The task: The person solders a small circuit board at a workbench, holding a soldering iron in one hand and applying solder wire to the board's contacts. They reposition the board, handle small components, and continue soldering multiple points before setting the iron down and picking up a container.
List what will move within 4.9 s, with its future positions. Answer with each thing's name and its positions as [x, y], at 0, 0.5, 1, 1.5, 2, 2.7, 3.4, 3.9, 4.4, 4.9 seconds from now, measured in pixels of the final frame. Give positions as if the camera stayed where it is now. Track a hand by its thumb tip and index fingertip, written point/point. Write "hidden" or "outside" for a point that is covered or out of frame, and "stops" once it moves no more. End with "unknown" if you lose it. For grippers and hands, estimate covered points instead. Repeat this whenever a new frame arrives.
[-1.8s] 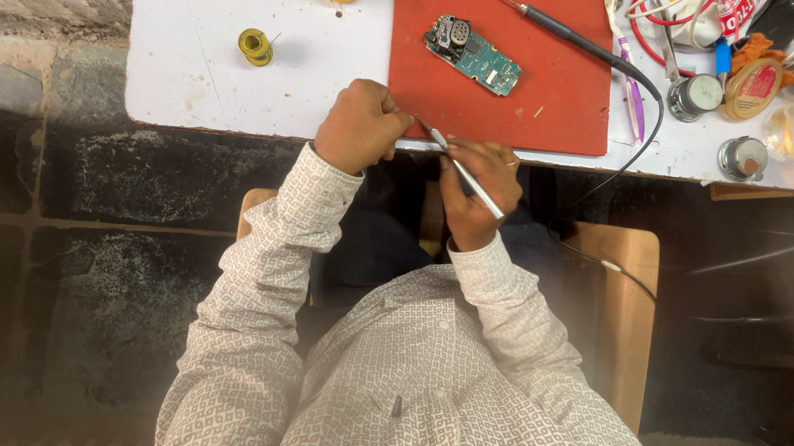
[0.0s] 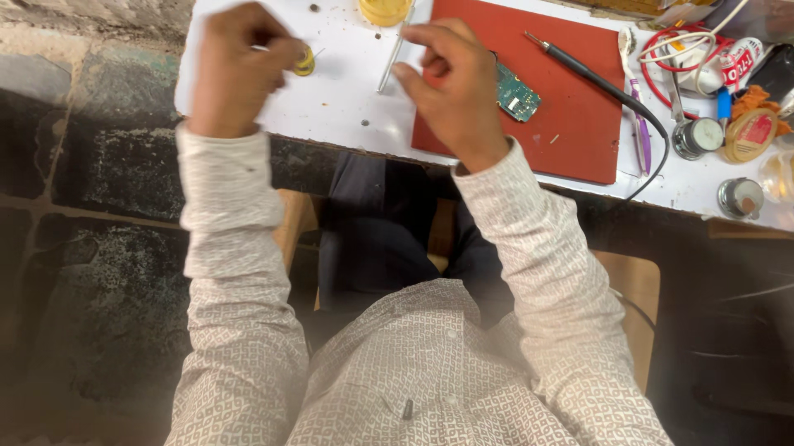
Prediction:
small open bottle with orange and blue label: hidden hidden [296, 3] [389, 86] [396, 90] [402, 94] [406, 93] [392, 108] [382, 143] [391, 170]
tiny component with thin wire leads: hidden [198, 30] [276, 40] [384, 91] [396, 94] [396, 94] [403, 96] hidden hidden hidden
left hand: [294, 44]/[295, 47] [195, 33]/[184, 34] [267, 44]/[265, 50] [378, 94]/[369, 99] [393, 99]/[391, 101] [389, 98]/[385, 106] [394, 99]/[392, 105] [380, 122]/[376, 118] [360, 154]/[365, 147] [366, 181]/[368, 174]

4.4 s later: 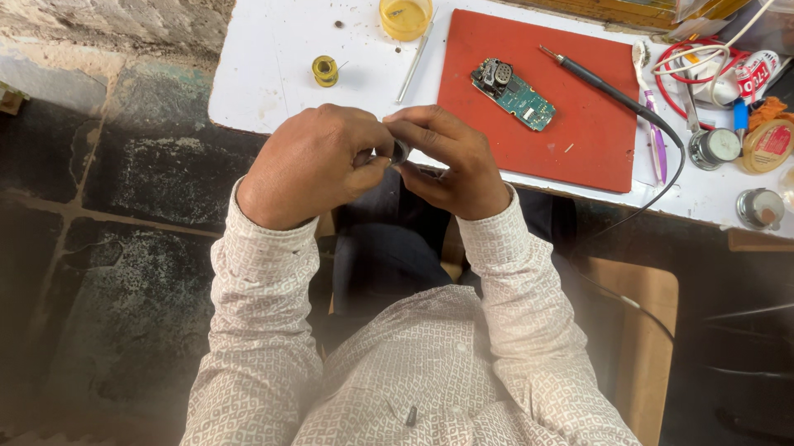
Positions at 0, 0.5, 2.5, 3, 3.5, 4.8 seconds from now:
black soldering iron: [595, 82] [595, 82] [595, 82] [590, 82] [516, 148] [598, 122]
small open bottle with orange and blue label: [399, 150] [408, 176] [336, 24] stops
tiny component with thin wire leads: hidden hidden [339, 65] [399, 106] [552, 214] [458, 266]
left hand: [379, 161]/[383, 154] [384, 186]/[386, 179] [329, 74]/[328, 67] [388, 111]/[387, 112] [534, 217]/[536, 210] [451, 263]/[454, 261]
right hand: [402, 169]/[388, 125] [412, 189]/[403, 153] outside [605, 115]/[619, 98] [549, 191]/[557, 171] [582, 115]/[586, 95]

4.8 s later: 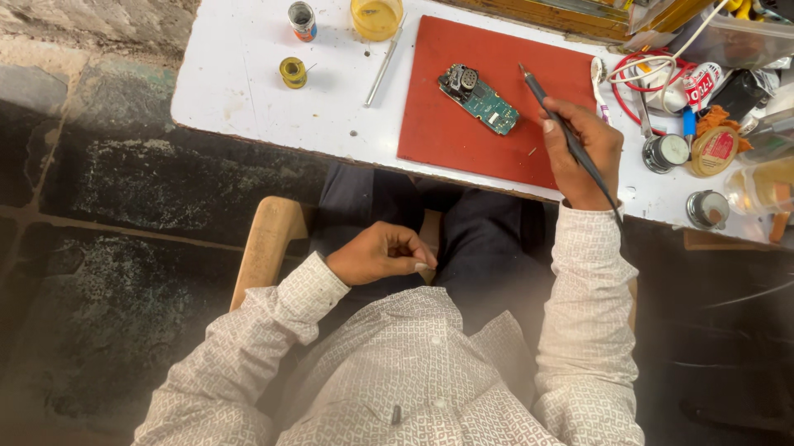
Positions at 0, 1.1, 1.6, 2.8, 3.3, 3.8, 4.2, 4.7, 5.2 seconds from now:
black soldering iron: [561, 126] [570, 228] [581, 152] [427, 191] [393, 74] [391, 69] [384, 69] stops
tiny component with thin wire leads: [432, 268] [410, 257] [409, 256] hidden hidden hidden hidden hidden hidden
left hand: [424, 265]/[427, 263] [405, 256]/[405, 253] [405, 257]/[403, 253] [400, 258]/[397, 255] [408, 263]/[402, 259] stops
right hand: [547, 120]/[551, 101] [564, 235]/[572, 218] [548, 174]/[566, 146] [436, 217]/[414, 184] [423, 71]/[394, 56] [408, 55]/[390, 52] [400, 55]/[383, 50] stops

